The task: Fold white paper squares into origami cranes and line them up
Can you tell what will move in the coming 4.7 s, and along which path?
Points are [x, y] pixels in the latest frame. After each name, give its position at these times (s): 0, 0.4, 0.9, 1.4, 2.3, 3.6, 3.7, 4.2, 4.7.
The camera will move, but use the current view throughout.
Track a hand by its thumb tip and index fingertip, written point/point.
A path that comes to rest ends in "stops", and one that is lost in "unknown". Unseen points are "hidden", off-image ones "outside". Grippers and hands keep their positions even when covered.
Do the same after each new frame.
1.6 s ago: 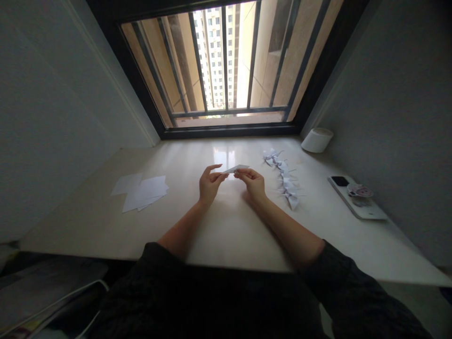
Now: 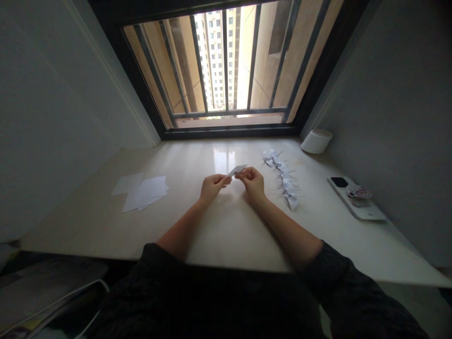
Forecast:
partly folded white paper crane: [237, 170] [238, 170] [239, 170] [240, 172] [232, 172] stops
right hand: [237, 174]/[244, 175] [238, 173]/[247, 175] [240, 172]/[249, 168] [238, 171]/[237, 177] [232, 178]/[231, 164] [234, 177]/[232, 173] stops

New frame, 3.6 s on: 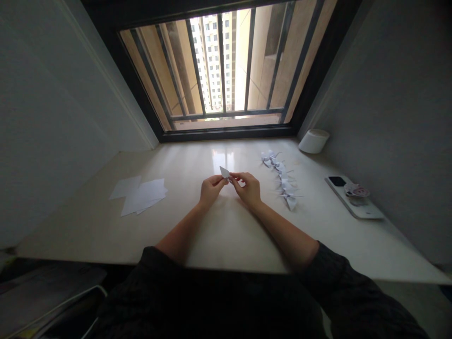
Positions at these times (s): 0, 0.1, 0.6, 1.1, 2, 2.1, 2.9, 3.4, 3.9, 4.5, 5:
left hand: [228, 180]/[229, 177] [228, 180]/[228, 178] [229, 181]/[230, 178] [229, 182]/[231, 178] [226, 180]/[229, 178] [226, 179]/[229, 177] [230, 181]/[230, 175] [227, 180]/[228, 175] [226, 178]/[227, 176] [224, 176]/[227, 179] [219, 174]/[222, 178]

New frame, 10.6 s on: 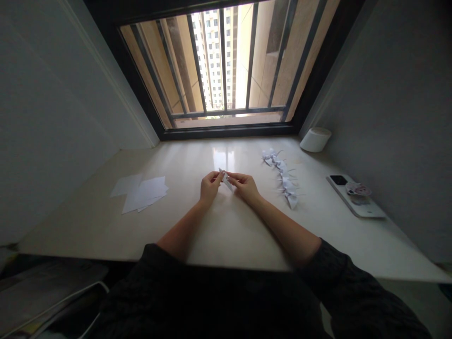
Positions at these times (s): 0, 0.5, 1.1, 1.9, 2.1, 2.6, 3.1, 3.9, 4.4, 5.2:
right hand: [228, 179]/[225, 173] [227, 181]/[226, 174] [229, 180]/[227, 173] [227, 183]/[226, 179] [227, 184]/[225, 180] [227, 183]/[225, 181] [228, 184]/[225, 182] [229, 177]/[226, 176] [231, 175]/[231, 174] [229, 180]/[228, 170]

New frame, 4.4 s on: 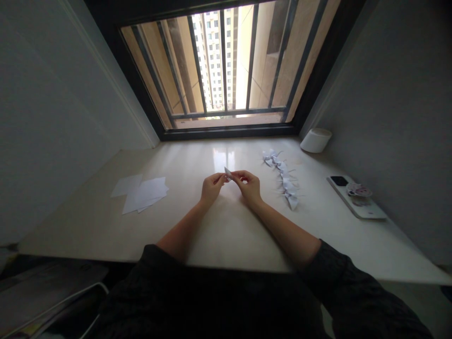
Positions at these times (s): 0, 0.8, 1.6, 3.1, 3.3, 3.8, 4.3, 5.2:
left hand: [227, 175]/[230, 176] [227, 174]/[226, 172] [225, 173]/[228, 176] [226, 177]/[228, 173] [226, 177]/[228, 173] [227, 178]/[228, 175] [227, 178]/[228, 175] [227, 175]/[224, 170]

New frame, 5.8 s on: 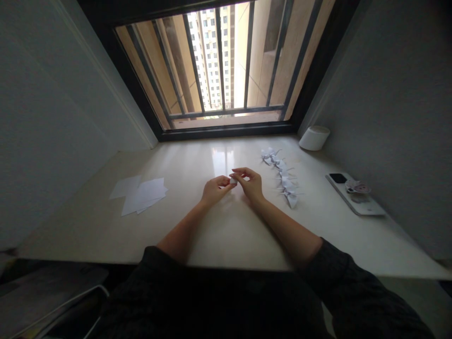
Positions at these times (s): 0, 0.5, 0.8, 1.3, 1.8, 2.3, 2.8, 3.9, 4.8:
partly folded white paper crane: [233, 180] [232, 177] [231, 178] [229, 175] [227, 173] [228, 173] [227, 171] [227, 172] [227, 175]
left hand: [236, 185]/[233, 184] [234, 183]/[233, 184] [235, 185]/[232, 185] [231, 180]/[231, 180] [230, 177]/[231, 178] [230, 177]/[231, 179] [229, 176]/[231, 178] [231, 178]/[231, 180] [231, 180]/[230, 180]
right hand: [233, 175]/[233, 171] [233, 174]/[232, 170] [233, 173]/[232, 173] [236, 170]/[234, 171] [232, 173]/[230, 176] [234, 172]/[232, 176] [235, 172]/[233, 175] [239, 168]/[237, 175] [238, 169]/[236, 176]

